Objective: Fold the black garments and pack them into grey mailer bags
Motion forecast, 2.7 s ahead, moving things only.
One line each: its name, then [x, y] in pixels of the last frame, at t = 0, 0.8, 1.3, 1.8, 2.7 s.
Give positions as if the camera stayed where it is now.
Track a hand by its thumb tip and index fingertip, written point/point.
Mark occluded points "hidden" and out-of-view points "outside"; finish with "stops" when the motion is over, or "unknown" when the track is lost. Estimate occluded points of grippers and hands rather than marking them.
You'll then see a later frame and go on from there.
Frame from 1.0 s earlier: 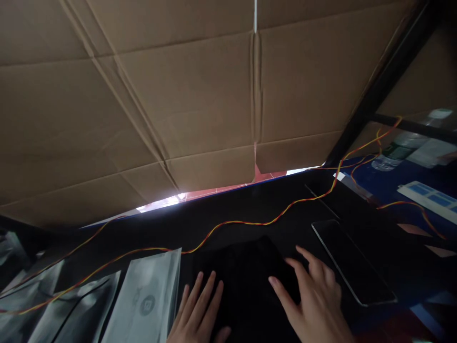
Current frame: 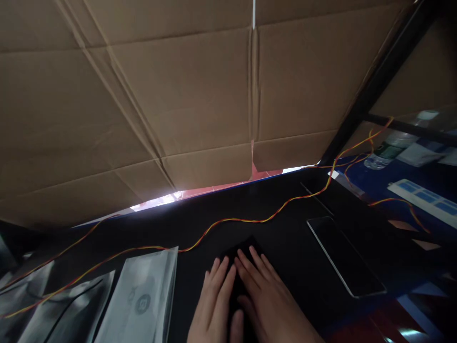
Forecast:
black garment: [239, 281] [249, 285] [253, 277] [249, 287] [234, 299]
grey translucent mailer bag: [144, 297] [176, 300] [198, 301] [187, 307] [200, 305]
right hand: [250, 293]/[235, 264] [281, 296]/[265, 284] [209, 322]/[223, 331] [251, 324]/[232, 283] outside/[213, 337]

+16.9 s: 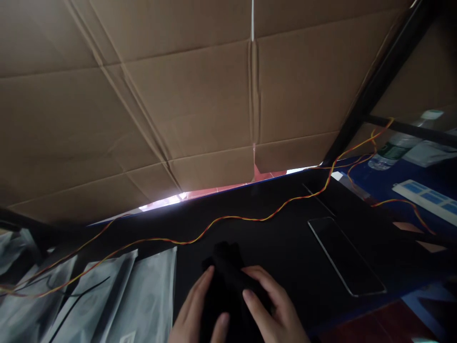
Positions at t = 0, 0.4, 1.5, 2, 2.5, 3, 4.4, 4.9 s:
black garment: [227, 291] [258, 283] [245, 293] [242, 282] [242, 284] [239, 274] [237, 285] [240, 287]
right hand: [248, 284]/[239, 274] [303, 266]/[300, 249] [263, 239]/[260, 238] [295, 302]/[286, 302] [281, 314]/[253, 280] [258, 311]/[239, 275] [266, 280]/[257, 278] [318, 307]/[309, 301]

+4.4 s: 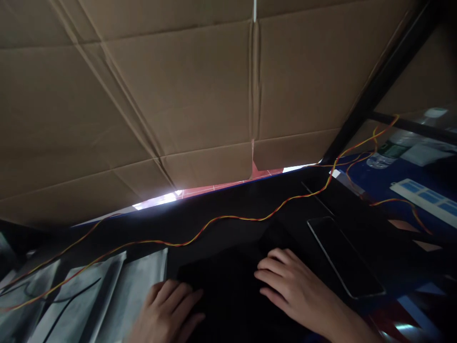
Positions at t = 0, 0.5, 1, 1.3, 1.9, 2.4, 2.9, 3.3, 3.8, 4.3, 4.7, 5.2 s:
black garment: [236, 291] [238, 290] [244, 289] [242, 287] [248, 282] [229, 289] [233, 293] [241, 292] [242, 294] [230, 294] [232, 294] [234, 296]
right hand: [265, 284]/[256, 282] [318, 311]/[308, 304] [294, 270]/[281, 260] [265, 291]/[247, 279] [301, 276]/[310, 274] [245, 310]/[236, 296] [270, 299]/[256, 274] [278, 281]/[283, 280] [271, 284]/[263, 273] [248, 305]/[225, 283] [247, 283]/[226, 261] [232, 295]/[220, 262]

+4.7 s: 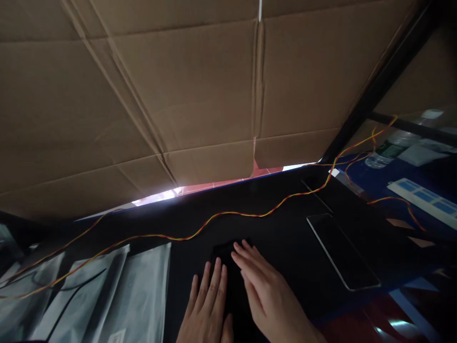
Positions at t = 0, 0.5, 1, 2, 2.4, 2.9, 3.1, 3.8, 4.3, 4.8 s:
black garment: [234, 286] [235, 288] [236, 288] [239, 289] [236, 290] [250, 287] [246, 297] [226, 297] [220, 308] [208, 311]
grey translucent mailer bag: [141, 295] [141, 295] [169, 304] [194, 319] [191, 318] [180, 307] [183, 311] [193, 321] [192, 333] [200, 336]
left hand: [221, 307]/[227, 272] [180, 318]/[198, 281] [183, 319]/[190, 292] [217, 309]/[222, 290] [203, 309]/[206, 310] [195, 306]/[201, 284] [199, 311]/[206, 279] [203, 339]/[214, 292] [199, 322]/[209, 283] outside/[218, 287]
right hand: [248, 276]/[228, 255] [234, 287]/[222, 256] [228, 299]/[219, 261] [257, 311]/[223, 287] [239, 310]/[220, 299] [268, 313]/[239, 284] outside/[233, 308] outside/[203, 339] outside/[206, 338] outside/[180, 315]

